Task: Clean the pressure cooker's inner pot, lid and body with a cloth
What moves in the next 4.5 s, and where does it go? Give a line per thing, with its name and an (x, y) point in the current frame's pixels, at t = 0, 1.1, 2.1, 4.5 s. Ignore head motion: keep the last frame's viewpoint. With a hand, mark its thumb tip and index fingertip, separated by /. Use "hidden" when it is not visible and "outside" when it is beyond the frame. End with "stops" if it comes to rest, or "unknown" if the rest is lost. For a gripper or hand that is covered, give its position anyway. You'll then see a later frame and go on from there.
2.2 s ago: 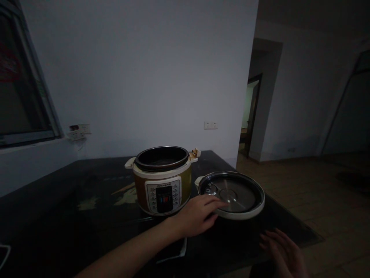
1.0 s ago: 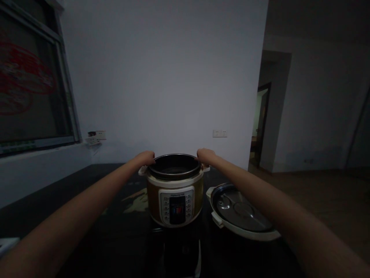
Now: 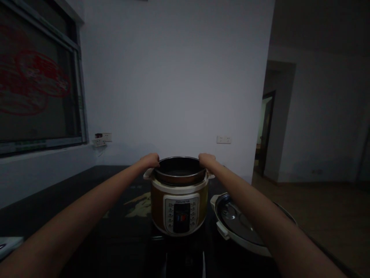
copper-colored inner pot: (179, 170) (156, 141) (100, 204) (101, 247)

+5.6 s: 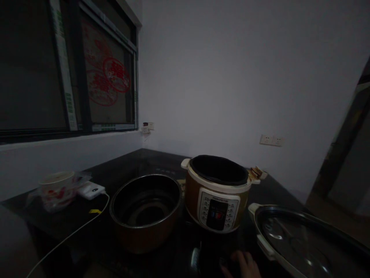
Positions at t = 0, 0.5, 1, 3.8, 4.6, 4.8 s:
copper-colored inner pot: (146, 212) (149, 209) (155, 215) hidden (179, 220) (185, 222)
black cloth: (219, 259) (219, 259) (213, 241) (167, 249) (144, 273) (144, 274)

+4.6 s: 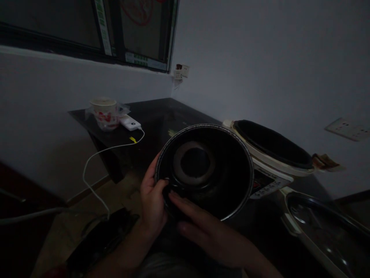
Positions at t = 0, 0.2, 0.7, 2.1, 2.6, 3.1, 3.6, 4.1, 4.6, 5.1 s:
copper-colored inner pot: (203, 171) (208, 175) (208, 176) (207, 177) (209, 177) (208, 180) (208, 179) (207, 179) (208, 177) (209, 175)
black cloth: (176, 197) (175, 196) (171, 180) (179, 187) (185, 186) (221, 188) (210, 187) (180, 187) (214, 192) (208, 191)
left hand: (171, 176)/(162, 152) (171, 172)/(165, 154) (165, 169)/(165, 157) (178, 173)/(170, 152) (179, 174)/(174, 155) (178, 178)/(176, 155) (176, 177)/(175, 153) (176, 177)/(175, 154) (183, 172)/(175, 150) (185, 159)/(183, 140)
right hand: (177, 226)/(169, 195) (175, 188)/(168, 173) (167, 177)/(170, 157) (178, 195)/(171, 187) (172, 181)/(167, 162) (216, 203)/(215, 190) (204, 199)/(203, 189) (172, 195)/(167, 176) (207, 218)/(208, 195) (209, 208)/(201, 195)

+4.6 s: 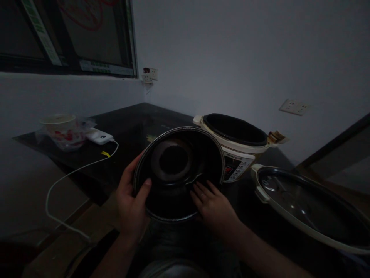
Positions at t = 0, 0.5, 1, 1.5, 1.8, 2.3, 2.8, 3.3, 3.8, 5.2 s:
copper-colored inner pot: (179, 174) (178, 171) (175, 167) (177, 171) (178, 171) (178, 171) (178, 173) stops
black cloth: (195, 186) (189, 187) (176, 190) (176, 190) (201, 162) (153, 184) (174, 187) (198, 148) (185, 180) (205, 171)
left hand: (153, 175)/(142, 155) (152, 162)/(147, 144) (150, 182)/(125, 164) (147, 178)/(131, 164) (148, 179)/(132, 163) (148, 177)/(134, 164) (149, 179)/(136, 167) (149, 181)/(136, 168) (149, 179)/(136, 166) (151, 180)/(139, 164)
right hand: (192, 212)/(190, 191) (193, 202)/(184, 193) (173, 206)/(167, 193) (161, 220)/(168, 193) (197, 178)/(195, 170) (152, 183)/(144, 175) (168, 197)/(165, 187) (196, 159)/(191, 150) (176, 196)/(176, 188) (205, 202)/(201, 179)

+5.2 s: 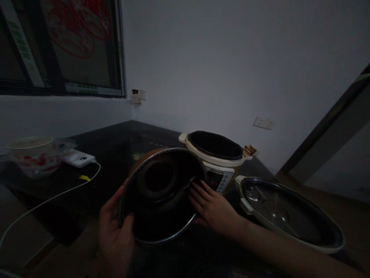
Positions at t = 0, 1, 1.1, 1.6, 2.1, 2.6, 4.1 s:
copper-colored inner pot: (162, 195) (157, 187) (158, 188) (159, 193) stops
black cloth: (191, 188) (155, 214) (151, 216) (133, 212) (183, 186) (188, 170) (191, 158)
left hand: (135, 204)/(123, 187) (132, 197)/(112, 182) (131, 197)/(113, 180) (130, 194)/(116, 174) (129, 200)/(120, 173) (130, 201)/(122, 176) (130, 200)/(123, 175)
right hand: (192, 221)/(188, 196) (153, 231)/(150, 220) (149, 232)/(146, 220) (136, 220)/(129, 208) (180, 197)/(174, 192) (185, 184)/(176, 175) (193, 178)/(178, 175)

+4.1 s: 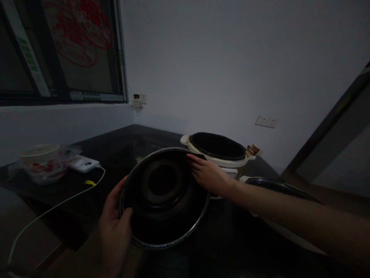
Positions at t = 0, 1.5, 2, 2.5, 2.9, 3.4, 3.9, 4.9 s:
black cloth: (194, 160) (139, 195) (184, 183) (156, 166) (143, 192) (169, 164) (177, 199) (169, 166)
right hand: (196, 180)/(181, 177) (133, 202)/(126, 185) (181, 196)/(177, 190) (156, 184)/(148, 167) (148, 209)/(138, 199) (171, 174)/(163, 162) (174, 217)/(175, 219) (160, 181)/(164, 163)

